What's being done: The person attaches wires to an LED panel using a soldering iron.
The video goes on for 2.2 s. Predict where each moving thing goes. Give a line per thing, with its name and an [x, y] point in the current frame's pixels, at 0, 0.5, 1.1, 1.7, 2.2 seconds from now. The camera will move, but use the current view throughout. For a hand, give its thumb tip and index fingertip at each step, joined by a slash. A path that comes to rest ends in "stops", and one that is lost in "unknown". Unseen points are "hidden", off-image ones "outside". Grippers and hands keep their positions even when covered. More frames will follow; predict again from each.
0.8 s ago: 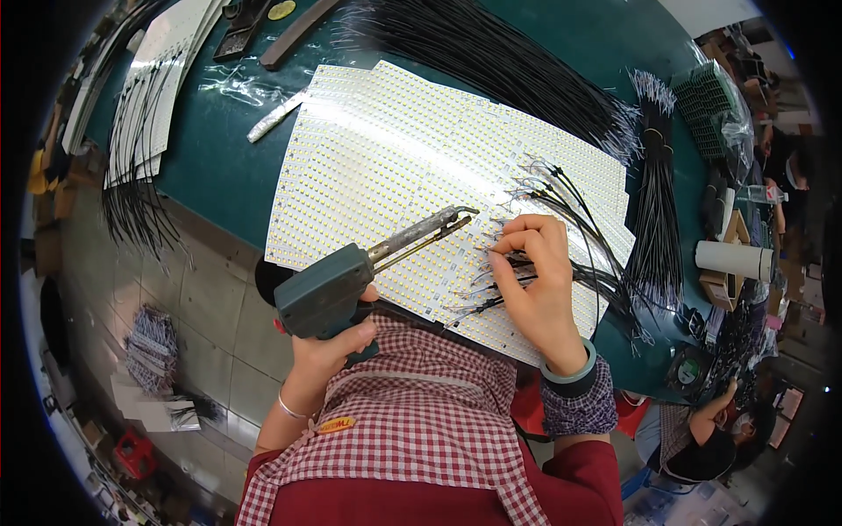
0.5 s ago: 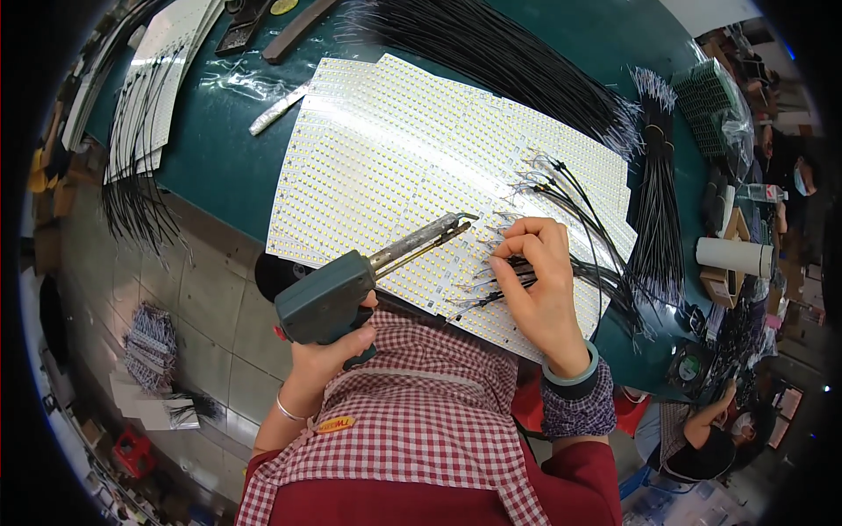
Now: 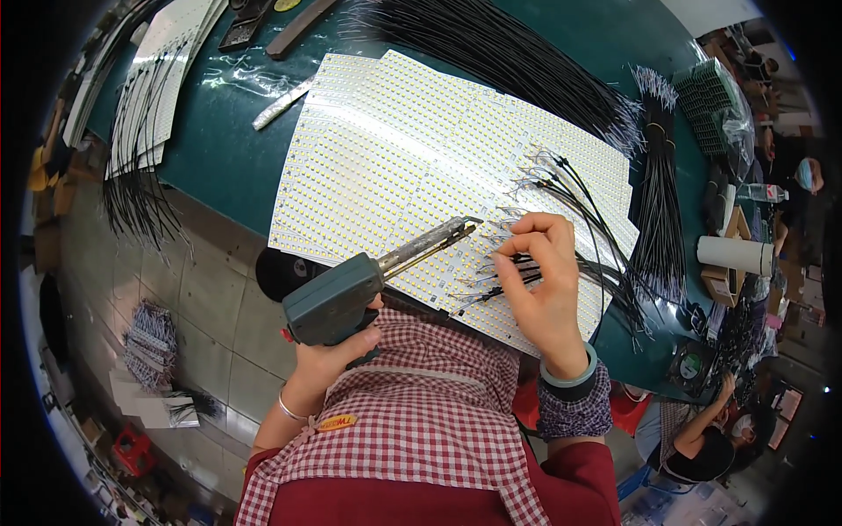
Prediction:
dark teal soldering gun: [349, 291] [364, 308] [361, 313] [360, 317] [367, 321]
left hand: [378, 337]/[365, 293] [377, 349]/[369, 323] [372, 355]/[366, 328] stops
right hand: [503, 258]/[512, 253] [494, 258]/[499, 257] [485, 258]/[492, 253] stops

